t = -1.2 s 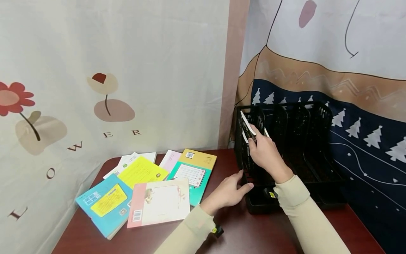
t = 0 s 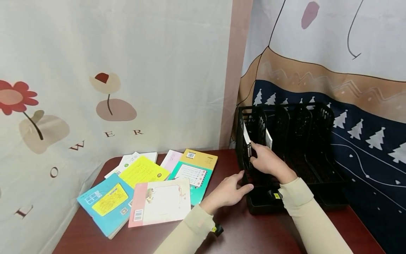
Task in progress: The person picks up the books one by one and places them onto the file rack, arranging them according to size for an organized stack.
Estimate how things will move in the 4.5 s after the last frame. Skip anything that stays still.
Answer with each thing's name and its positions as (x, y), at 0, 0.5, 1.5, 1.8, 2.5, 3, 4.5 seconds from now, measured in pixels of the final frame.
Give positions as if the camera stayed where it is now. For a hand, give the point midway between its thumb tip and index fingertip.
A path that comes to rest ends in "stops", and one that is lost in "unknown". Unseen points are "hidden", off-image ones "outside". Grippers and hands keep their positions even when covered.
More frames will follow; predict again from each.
peach-pink book with white panel: (161, 202) (161, 202) (161, 202) (161, 202) (162, 201) (165, 196) (215, 165)
left hand: (243, 178) (238, 174) (162, 188) (143, 191) (134, 194) (138, 182) (184, 152)
right hand: (245, 148) (248, 154) (195, 188) (183, 195) (183, 197) (186, 190) (225, 149)

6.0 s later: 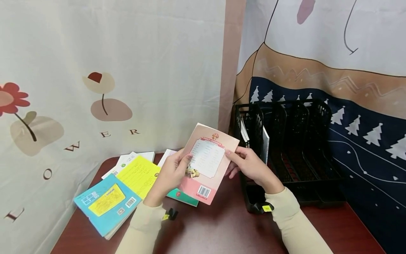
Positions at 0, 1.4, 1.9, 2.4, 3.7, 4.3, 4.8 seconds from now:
peach-pink book with white panel: (207, 163) (263, 154) (283, 159) (304, 160) (270, 138) (266, 144) (264, 145)
left hand: (189, 152) (209, 163) (231, 172) (238, 175) stops
right hand: (219, 153) (269, 138) (287, 141) (308, 142) (270, 134) (264, 136) (262, 142)

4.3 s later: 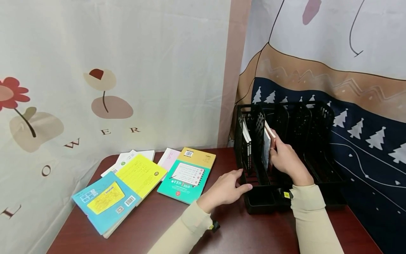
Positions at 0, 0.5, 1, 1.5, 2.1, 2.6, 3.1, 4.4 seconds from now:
green and mustard book: (187, 175) (187, 175) (187, 175) (187, 175) (187, 175) (187, 175) (190, 177) (201, 163)
left hand: (241, 177) (241, 177) (241, 178) (233, 169) (205, 163) (182, 161) (175, 163) (180, 147)
right hand: (265, 137) (263, 143) (274, 149) (259, 152) (213, 168) (204, 175) (201, 183) (217, 160)

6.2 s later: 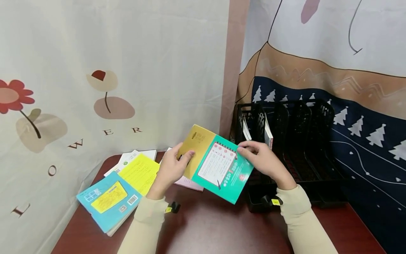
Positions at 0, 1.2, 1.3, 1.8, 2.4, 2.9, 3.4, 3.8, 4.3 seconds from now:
green and mustard book: (215, 163) (214, 153) (213, 156) (212, 170) (212, 158) (214, 154) (224, 153) (239, 149) (254, 155)
left hand: (189, 150) (182, 143) (178, 140) (198, 159) (193, 152) (194, 147) (192, 148) (204, 158) (221, 168)
right hand: (231, 148) (231, 146) (229, 147) (219, 159) (229, 139) (222, 145) (230, 142) (248, 134) (262, 138)

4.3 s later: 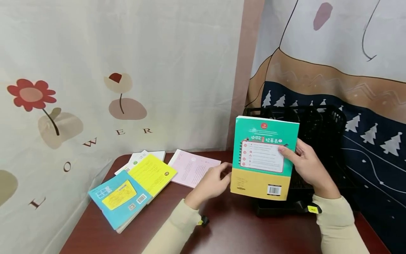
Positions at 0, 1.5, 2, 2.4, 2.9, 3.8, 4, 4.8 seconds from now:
green and mustard book: (263, 158) (338, 145) (311, 143) (313, 142) (308, 141) (304, 144) stops
left hand: (229, 170) (250, 180) stops
right hand: (272, 142) (355, 133) (317, 131) (319, 130) (310, 132) (300, 142) (297, 145) (297, 154)

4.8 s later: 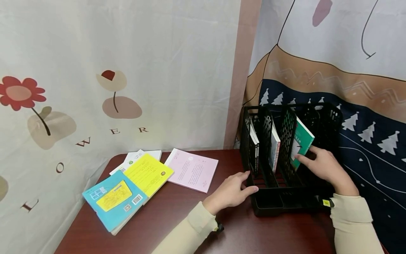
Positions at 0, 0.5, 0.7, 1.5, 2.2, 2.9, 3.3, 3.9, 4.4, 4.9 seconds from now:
green and mustard book: (301, 145) (309, 141) stops
bright yellow and white book: (147, 173) (147, 173) (147, 173) (147, 173) (147, 173) (148, 173) (149, 173) (156, 177) (172, 177) (188, 175)
left hand: (248, 180) (245, 176) (240, 175) (199, 167) (152, 160) (131, 166) (128, 166) (133, 169) (149, 165) (164, 157)
right hand: (295, 153) (288, 166) (277, 167) (230, 179) (199, 190) (195, 195) (196, 196) (195, 195) (201, 195) (208, 185)

